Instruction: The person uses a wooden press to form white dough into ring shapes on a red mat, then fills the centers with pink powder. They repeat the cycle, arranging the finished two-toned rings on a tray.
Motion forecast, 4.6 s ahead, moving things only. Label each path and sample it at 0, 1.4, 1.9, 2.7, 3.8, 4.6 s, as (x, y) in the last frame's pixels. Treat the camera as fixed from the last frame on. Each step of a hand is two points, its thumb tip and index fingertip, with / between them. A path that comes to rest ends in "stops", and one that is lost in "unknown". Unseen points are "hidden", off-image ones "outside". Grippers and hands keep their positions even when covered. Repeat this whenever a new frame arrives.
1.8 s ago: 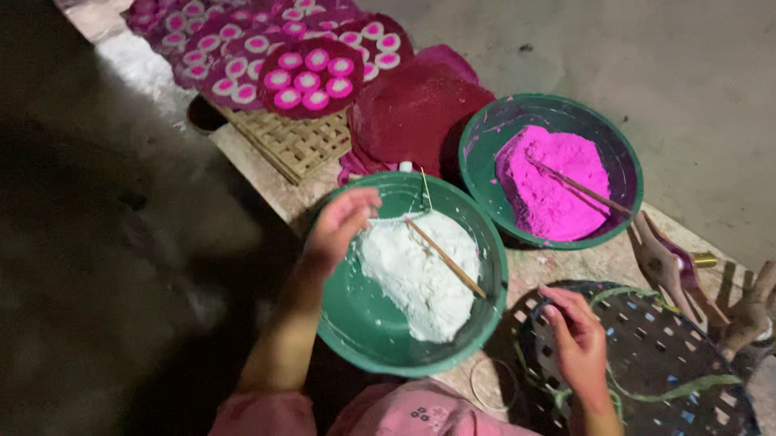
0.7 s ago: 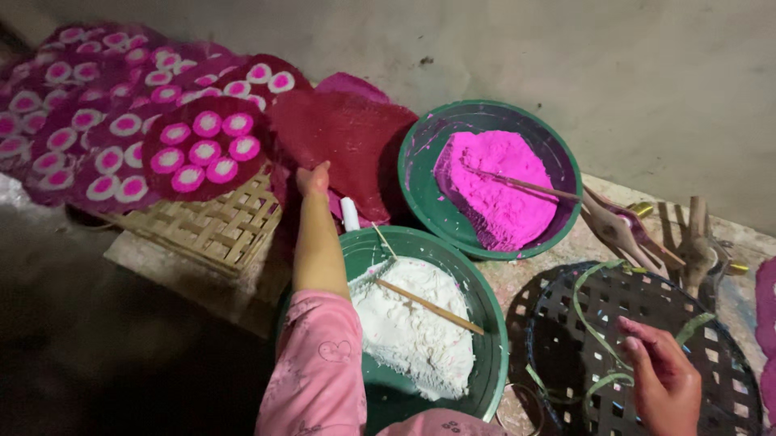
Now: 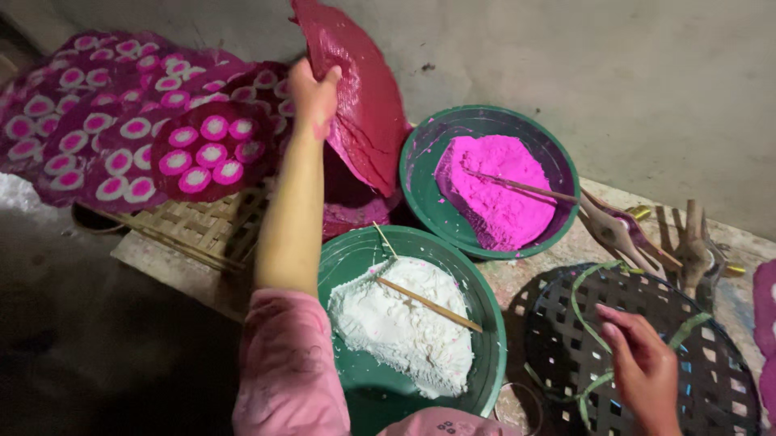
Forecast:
red mesh mat: (360, 107) outside outside outside outside outside
wooden press with white plunger: (694, 254) (694, 254) (694, 254) (694, 254) outside outside
thin white ring mold: (518, 409) (518, 409) (518, 409) (518, 409) outside outside
left hand: (348, 49)/(340, 41) (701, 418)/(686, 368) (700, 393)/(682, 366) (711, 427)/(680, 375) outside outside
right hand: (608, 329)/(601, 311) outside outside outside outside outside

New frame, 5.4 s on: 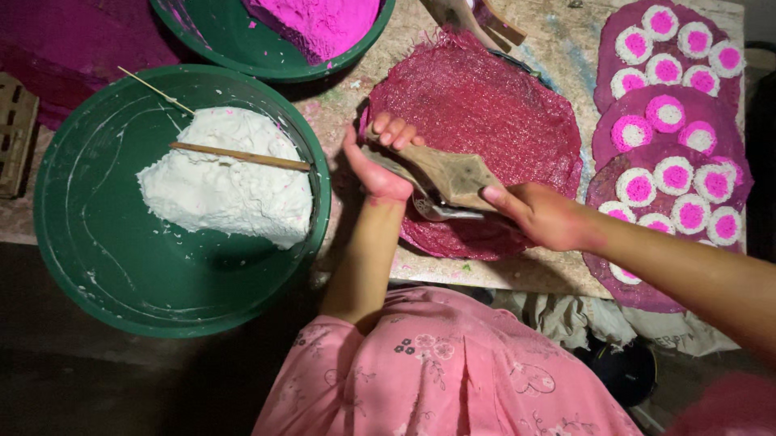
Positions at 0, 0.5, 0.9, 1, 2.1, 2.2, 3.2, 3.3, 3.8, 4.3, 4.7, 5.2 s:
wooden press with white plunger: (449, 182) (447, 164) (479, 181) (532, 159) (473, 336) (437, 333) (131, 188) (96, 196) (36, 266) outside (27, 198) (60, 220)
thin white ring mold: (440, 197) (440, 197) (440, 197) (440, 191) (411, 120) stops
green basin of white dough: (182, 200) (182, 200) (182, 200) (182, 200) (182, 200) (182, 200) (182, 200) (182, 200) (182, 200) (161, 176) (183, 166) (164, 170)
lump of white dough: (230, 176) (230, 176) (230, 176) (230, 176) (230, 176) (230, 176) (230, 176) (230, 176) (230, 176) (201, 175) (196, 178) (176, 186)
left hand: (349, 124)/(377, 134) (344, 103)/(372, 116) (372, 125)/(416, 125) (423, 156)/(436, 129) (451, 349)/(451, 320) (399, 333)/(401, 318) (154, 227)/(147, 203) (124, 227)/(107, 205) (73, 264)/(41, 259) outside (72, 212)/(65, 200) (101, 226)/(70, 214)
right hand: (487, 191)/(500, 225) (479, 181)/(492, 190) (528, 186)/(540, 220) (592, 178)/(586, 217) (527, 308)/(524, 257) (497, 338)/(486, 277) (137, 201)/(78, 163) (133, 164)/(122, 155) (265, 190)/(240, 184) (215, 305)/(211, 275) (228, 219)/(228, 208) (219, 148)/(224, 149)

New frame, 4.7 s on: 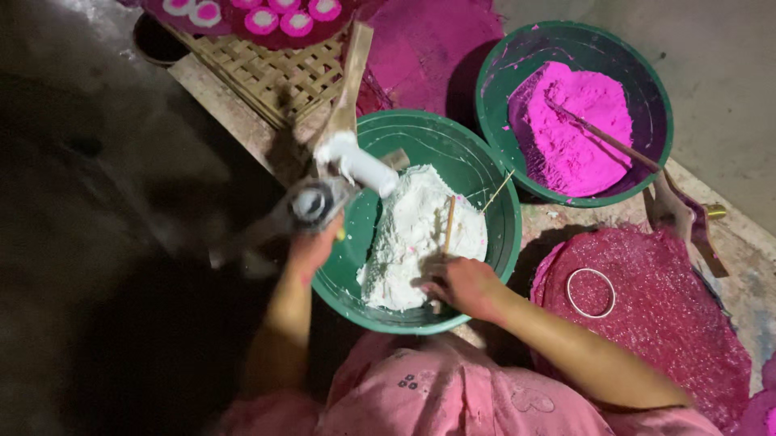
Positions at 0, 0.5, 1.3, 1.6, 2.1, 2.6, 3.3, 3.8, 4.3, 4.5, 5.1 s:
wooden press with white plunger: (325, 184) (323, 206) (314, 207) (312, 209) (309, 211) (307, 209) (319, 152) (329, 158) (330, 147) (324, 148) (329, 160)
lump of white dough: (418, 236) (415, 240) (415, 240) (415, 240) (415, 240) (415, 240) (406, 228) (414, 229) (413, 237) (413, 238) (418, 253)
flat wooden spatula: (449, 230) (463, 245) (473, 252) (473, 252) (456, 243) (462, 160) (506, 195) stops
thin bamboo skewer: (498, 190) (498, 190) (607, 137) (608, 163) (621, 165) stops
left hand: (343, 212)/(343, 200) (343, 229)/(332, 208) (332, 235)/(332, 231) (329, 234)/(327, 228) (330, 238)/(326, 230) (329, 232)/(318, 214) (338, 162)/(325, 146) (348, 165)/(326, 149) (341, 156)/(318, 131) (336, 161)/(313, 140) (340, 170)/(318, 145)
right hand: (430, 288)/(431, 278) (486, 250)/(482, 248) (676, 114)/(674, 120) (633, 159)/(648, 139) (477, 262)/(463, 237) (474, 139)/(468, 142) (430, 215)/(434, 196) (419, 169)/(414, 165) (378, 171)/(370, 170) (401, 233)/(395, 222) (343, 251)/(347, 246)

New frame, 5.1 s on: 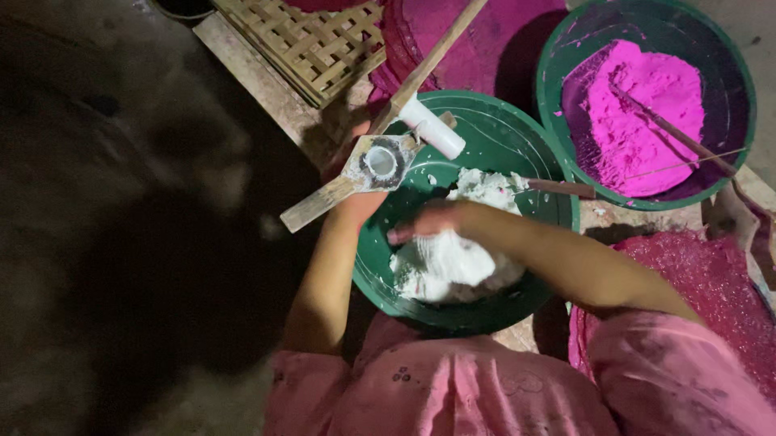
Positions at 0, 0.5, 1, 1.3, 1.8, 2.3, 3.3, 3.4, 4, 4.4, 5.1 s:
wooden press with white plunger: (386, 148) (386, 122) (399, 147) (402, 150) (408, 153) (408, 152) (458, 203) (474, 232) (462, 219) (477, 228) (468, 222)
lump of white dough: (458, 245) (466, 221) (474, 228) (467, 225) (467, 256) stops
flat wooden spatula: (552, 187) (552, 187) (552, 187) (552, 187) (552, 187) (537, 186) (553, 250) (546, 242) (538, 245) (511, 236) (493, 236)
left hand: (397, 160)/(376, 131) (406, 136)/(386, 107) (415, 156)/(396, 134) (416, 158)/(400, 136) (421, 162)/(406, 136) (421, 164)/(404, 141) (460, 216)/(450, 175) (477, 246)/(475, 203) (469, 245)/(464, 218) (487, 256)/(485, 209) (483, 245)/(489, 191)
right hand: (389, 244)/(390, 236) (449, 272)/(415, 236) (445, 289)/(413, 265) (421, 292)/(391, 271) (506, 251)/(488, 219) (573, 207)/(565, 197) (614, 282)/(583, 265) (618, 266)/(584, 260) (624, 292)/(593, 255) (589, 276)/(590, 273) (540, 278)/(531, 261)

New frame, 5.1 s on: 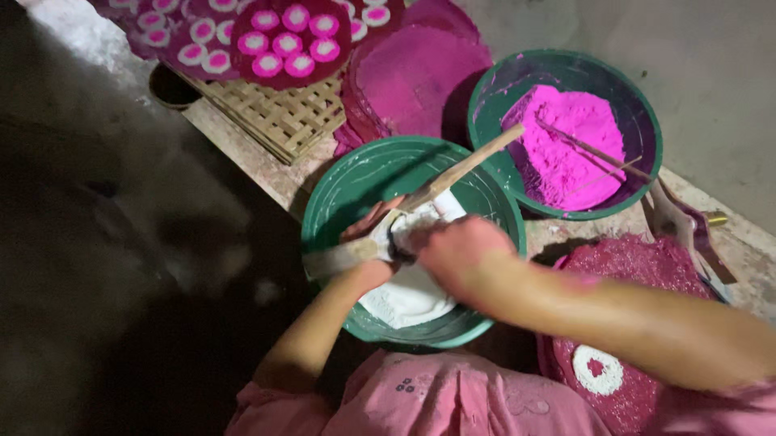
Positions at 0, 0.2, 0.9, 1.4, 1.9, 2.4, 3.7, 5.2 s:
wooden press with white plunger: (390, 230) (393, 237) (366, 192) (330, 151) (598, 357) (652, 424) outside (675, 362)
thin white ring mold: (597, 305) (597, 305) (597, 305) (597, 305) (597, 305) (597, 305) (620, 362) (642, 365)
flat wooden spatula: (415, 240) (417, 246) (433, 204) (408, 266) (414, 272) (421, 278) stops
left hand: (408, 249)/(404, 201) (406, 255)/(399, 209) (388, 205)/(354, 158) (350, 187)/(350, 173) (547, 382)/(564, 338) (605, 409)/(618, 363) (607, 387)/(608, 378) (589, 273)/(610, 275)
right hand: (444, 264)/(438, 252) (441, 269)/(438, 258) (459, 243)/(449, 239) (426, 291)/(411, 267) (767, 413)/outside outside outside (739, 404)/outside

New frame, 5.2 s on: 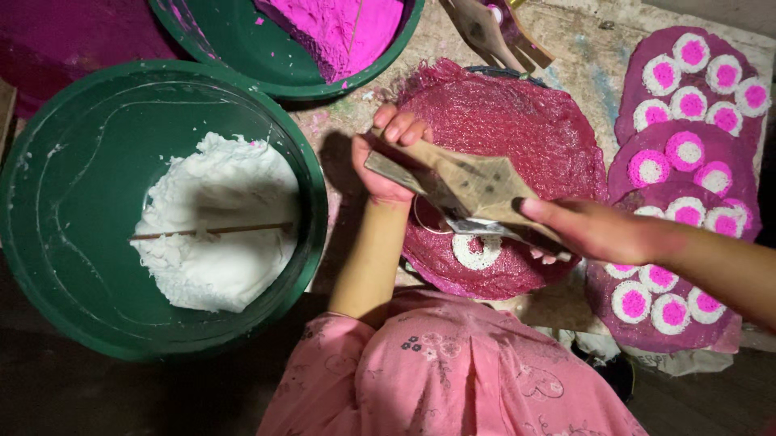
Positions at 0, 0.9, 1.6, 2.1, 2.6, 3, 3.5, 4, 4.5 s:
red mesh mat: (503, 170) (503, 170) (503, 170) (503, 170) (531, 205) (540, 203) stops
wooden press with white plunger: (467, 188) (460, 169) (614, 181) (682, 242) (682, 254) (639, 250) (504, 218) (476, 206) (460, 190)
thin white ring mold: (436, 212) (436, 212) (449, 208) (447, 152) (459, 187) (457, 219) (453, 231) stops
black woven basket: (515, 75) (515, 75) (515, 75) (515, 75) (481, 94) (462, 96) stops
left hand: (356, 138)/(378, 127) (351, 110)/(377, 107) (448, 217)/(438, 153) (438, 167)/(407, 109) (430, 228)/(439, 200) (447, 246)/(447, 229) (393, 131)/(427, 146) (371, 140)/(392, 153) (358, 118)/(377, 135)
right hand: (524, 200)/(522, 246) (499, 194)/(499, 201) (686, 226)/(603, 223) (725, 308)/(615, 273) (707, 315)/(605, 278) (676, 313)/(583, 267) (553, 226)/(531, 267) (511, 220)/(522, 253) (496, 213)/(487, 206)

